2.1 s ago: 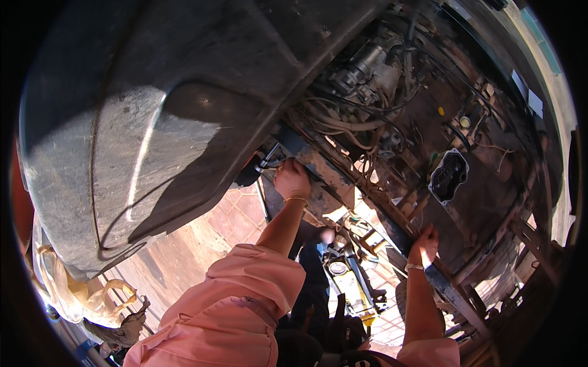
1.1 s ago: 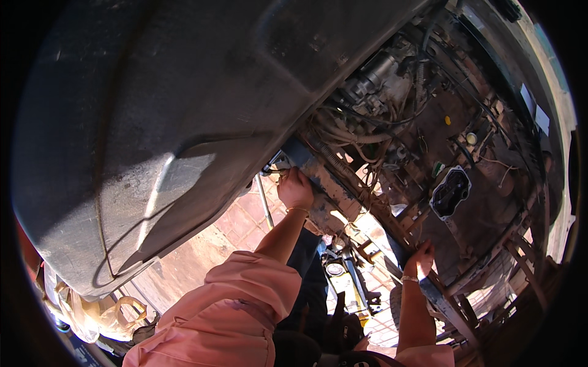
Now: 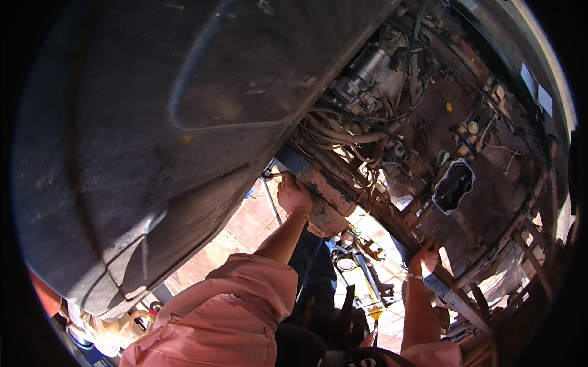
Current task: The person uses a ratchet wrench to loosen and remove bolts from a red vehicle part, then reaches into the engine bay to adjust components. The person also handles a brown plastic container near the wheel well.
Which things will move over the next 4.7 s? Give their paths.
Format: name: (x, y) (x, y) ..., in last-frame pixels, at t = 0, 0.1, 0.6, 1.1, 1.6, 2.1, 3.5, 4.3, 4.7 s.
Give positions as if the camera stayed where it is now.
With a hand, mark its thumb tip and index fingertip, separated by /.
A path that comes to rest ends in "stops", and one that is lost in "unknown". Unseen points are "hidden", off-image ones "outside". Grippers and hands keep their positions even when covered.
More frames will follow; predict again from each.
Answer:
left hand: (296, 178)/(293, 176) (296, 178)/(293, 176) (297, 174)/(295, 173) (291, 217)/(281, 208) (245, 294)/(242, 289) (228, 303)/(229, 302) (233, 314)/(236, 312) (193, 281)/(196, 279) (178, 268)/(181, 267)
right hand: (432, 235)/(429, 242) (433, 236)/(429, 242) (432, 233)/(430, 240) (437, 225)/(436, 227) (445, 216)/(440, 213) (357, 246)/(363, 241) (292, 279)/(292, 278) (262, 277)/(264, 277) (278, 303)/(278, 304)

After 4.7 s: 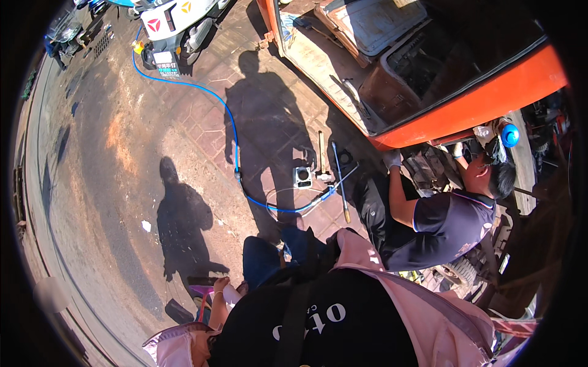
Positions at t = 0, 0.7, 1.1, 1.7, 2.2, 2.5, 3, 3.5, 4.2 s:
left hand: (228, 278)/(228, 277) (183, 147)/(185, 147) (243, 76)/(250, 72) (378, 19)/(385, 19) (399, 53)/(406, 56) (395, 56)/(404, 60) stops
right hand: (380, 271)/(378, 274) (332, 260)/(332, 259) (365, 157)/(369, 152) (409, 102)/(409, 108) (407, 99)/(408, 101) stops

